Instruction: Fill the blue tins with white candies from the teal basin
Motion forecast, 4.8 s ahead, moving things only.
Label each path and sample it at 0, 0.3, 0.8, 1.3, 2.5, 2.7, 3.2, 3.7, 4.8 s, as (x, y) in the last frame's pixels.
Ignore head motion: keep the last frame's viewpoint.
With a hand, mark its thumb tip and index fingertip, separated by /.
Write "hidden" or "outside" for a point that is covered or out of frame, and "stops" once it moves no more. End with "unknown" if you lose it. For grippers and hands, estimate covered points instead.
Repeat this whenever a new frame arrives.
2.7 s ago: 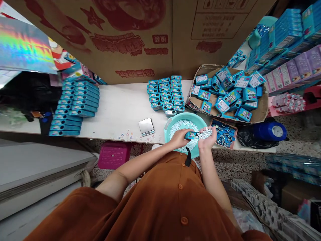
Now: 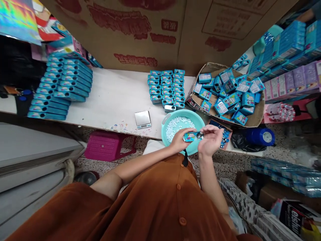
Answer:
blue candy tin: (191, 137) (190, 133) (167, 126) (162, 131) (183, 134) (184, 134) (187, 133) (189, 131) (179, 131)
handful of white candies: hidden hidden hidden hidden (199, 131) (198, 129) (199, 127) (201, 128) (204, 138)
left hand: (194, 138)/(198, 129) (192, 138)/(194, 130) (171, 131)/(168, 123) (166, 135)/(162, 127) (182, 138)/(187, 131) (184, 138)/(187, 129) (187, 137)/(190, 128) (189, 136)/(192, 127) (180, 135)/(178, 130)
right hand: (224, 129)/(209, 130) (217, 127)/(203, 127) (191, 126)/(189, 128) (168, 129)/(167, 128) (208, 122)/(204, 125) (207, 121)/(202, 123) (209, 119)/(203, 121) (212, 121)/(204, 123) (210, 132)/(207, 137)

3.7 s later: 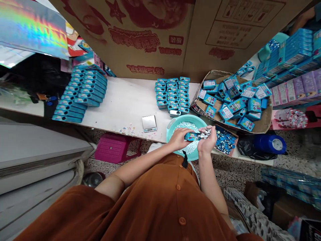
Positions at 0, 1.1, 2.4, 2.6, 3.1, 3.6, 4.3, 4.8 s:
blue candy tin: (192, 137) (182, 137) (158, 120) (158, 114) (160, 107) stops
blue candy tin: (211, 112) (211, 112) (211, 112) (211, 112) (211, 112) (211, 112) (213, 105) (170, 140)
handful of white candies: (205, 133) (208, 144) (205, 144) (203, 144) (194, 141) hidden hidden hidden
left hand: (193, 142)/(196, 133) (184, 140)/(182, 136) (162, 123)/(156, 118) (160, 116)/(157, 111) (162, 110)/(157, 103) (210, 106)/(213, 105) (210, 114)/(216, 99) (177, 141)/(172, 135)
right hand: (215, 127)/(207, 129) (213, 138)/(211, 143) (208, 141)/(207, 143) (205, 139)/(204, 142) (196, 138)/(194, 139) (194, 139)/(193, 135) (193, 139)/(196, 135) (180, 143)/(182, 143)

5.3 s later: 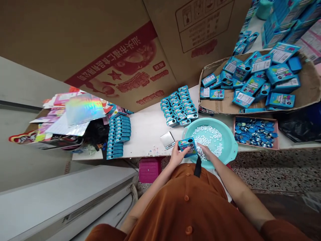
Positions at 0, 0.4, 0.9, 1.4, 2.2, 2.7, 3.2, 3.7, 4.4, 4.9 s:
blue candy tin: (188, 147) (193, 146) (203, 152) (203, 149) (205, 147) (208, 148) (192, 151) (183, 149) (187, 148) (187, 146)
handful of white candies: hidden (212, 140) (221, 149) (218, 149) (216, 146) hidden hidden hidden hidden hidden
left hand: (189, 148)/(185, 144) (196, 151)/(192, 142) (207, 157)/(206, 148) (209, 156)/(207, 146) (211, 153)/(208, 143) (213, 153)/(211, 143) (195, 155)/(191, 147) (185, 152)/(183, 146) (186, 147)/(186, 144) (189, 150)/(186, 143)

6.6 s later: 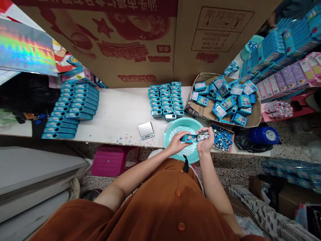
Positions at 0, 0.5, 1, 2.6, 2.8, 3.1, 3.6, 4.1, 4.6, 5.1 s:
blue candy tin: (189, 139) (191, 136) (194, 138) hidden (192, 135) (194, 134) (191, 136) (183, 136) (141, 129) (141, 128)
right hand: (211, 128)/(204, 131) (216, 128)/(205, 131) (219, 130)/(209, 132) unknown

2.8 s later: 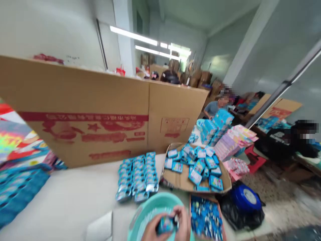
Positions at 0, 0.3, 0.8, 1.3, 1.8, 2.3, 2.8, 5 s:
blue candy tin: (167, 224) (169, 220) (165, 226) (155, 230) (94, 233) (96, 231) stops
left hand: (173, 229)/(171, 213) (172, 234)/(168, 217) (169, 235)/(167, 219) (157, 239)/(153, 224) (96, 236)/(89, 231) outside outside unknown
right hand: (182, 204)/(175, 209) (187, 210)/(176, 211) (177, 209)/(172, 207) (175, 214)/(169, 210) (180, 218)/(174, 219) (181, 223)/(176, 226) (160, 234)/(158, 238) unknown

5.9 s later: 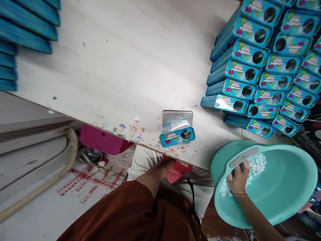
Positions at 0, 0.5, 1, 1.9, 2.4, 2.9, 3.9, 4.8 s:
blue candy tin: (177, 134) (177, 134) (177, 134) (177, 134) (177, 134) (175, 136) (174, 143) (161, 142)
right hand: (227, 169)/(229, 161) (227, 167)/(232, 157) (232, 166)/(232, 153) outside/(238, 226) outside/(236, 219) (235, 225)/(231, 202) (235, 223)/(231, 202) (231, 218)/(229, 202)

